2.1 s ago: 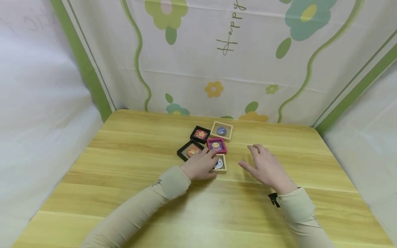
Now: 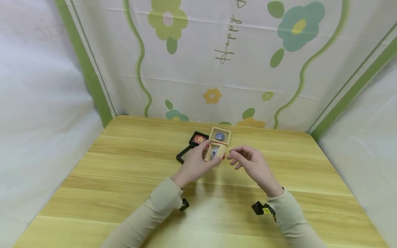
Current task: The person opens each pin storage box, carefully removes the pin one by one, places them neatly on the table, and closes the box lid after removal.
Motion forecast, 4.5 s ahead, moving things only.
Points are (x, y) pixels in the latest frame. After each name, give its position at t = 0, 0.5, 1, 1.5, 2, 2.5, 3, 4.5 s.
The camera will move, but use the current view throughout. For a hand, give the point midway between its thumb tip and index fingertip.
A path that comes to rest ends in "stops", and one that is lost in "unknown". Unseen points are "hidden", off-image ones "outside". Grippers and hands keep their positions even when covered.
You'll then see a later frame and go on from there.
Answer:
light wooden pin box: (215, 152) (218, 153) (219, 156) (219, 158) (219, 159) (217, 159) (214, 159) (217, 152)
round white character pin: (215, 152) (218, 152) (219, 155) (219, 158) (219, 159) (217, 158) (214, 159) (217, 152)
left hand: (217, 149) (221, 150) (223, 153) (224, 156) (223, 158) (221, 157) (219, 159) (217, 154)
right hand: (231, 154) (226, 156) (226, 162) (226, 165) (227, 167) (224, 166) (222, 158) (227, 154)

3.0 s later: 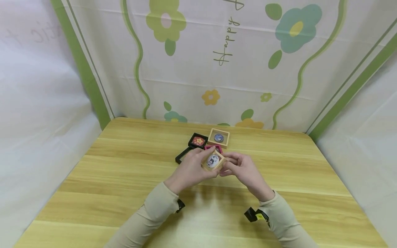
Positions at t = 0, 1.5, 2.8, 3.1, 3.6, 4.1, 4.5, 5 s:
round white character pin: (213, 161) (217, 154) (213, 152) (214, 157) (212, 157) (210, 157) (207, 158) (211, 160)
left hand: (218, 160) (217, 156) (213, 148) (211, 147) (209, 145) (208, 145) stops

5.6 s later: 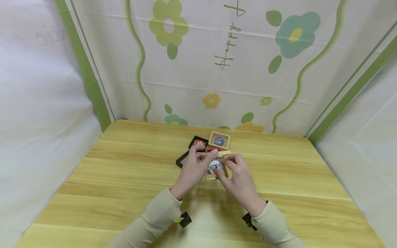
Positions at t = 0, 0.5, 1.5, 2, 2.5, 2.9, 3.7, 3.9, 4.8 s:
round white character pin: (215, 167) (215, 167) (219, 167) (225, 167) (241, 167) (249, 168) (257, 184) (257, 186) (257, 190)
right hand: (217, 169) (217, 169) (223, 170) (228, 170) (244, 169) (250, 169) (254, 182) (255, 184) (256, 189)

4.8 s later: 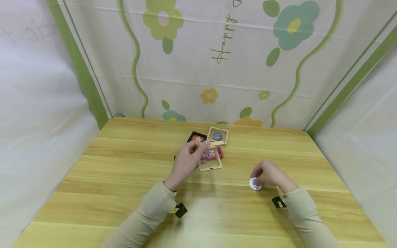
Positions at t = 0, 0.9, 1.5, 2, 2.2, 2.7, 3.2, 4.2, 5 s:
light wooden pin box: (210, 156) (210, 156) (192, 154) (173, 148) (169, 149) (161, 150) (159, 151) (156, 154) (156, 154)
left hand: (207, 148) (207, 149) (190, 143) (171, 136) (166, 136) (158, 137) (155, 139) (151, 145) (150, 156)
right hand: (255, 183) (254, 177) (252, 170) (252, 170) stops

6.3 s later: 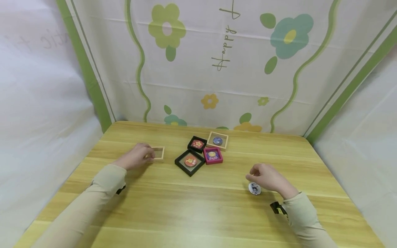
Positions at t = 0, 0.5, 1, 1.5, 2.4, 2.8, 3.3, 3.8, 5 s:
left hand: (152, 162) (151, 162) (151, 162) (152, 164) (194, 164) (197, 166) (196, 167) (198, 168) (193, 166)

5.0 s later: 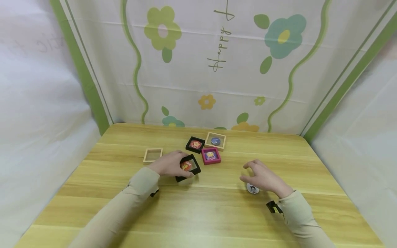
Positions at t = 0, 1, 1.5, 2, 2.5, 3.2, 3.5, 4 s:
large black box with orange pin: (187, 167) (200, 155) (202, 154) (211, 160) (215, 165) (214, 167) stops
left hand: (191, 166) (201, 147) (204, 145) (213, 149) (218, 157) (218, 161) stops
right hand: (243, 173) (243, 159) (234, 147) (219, 150) (219, 158) (215, 165) stops

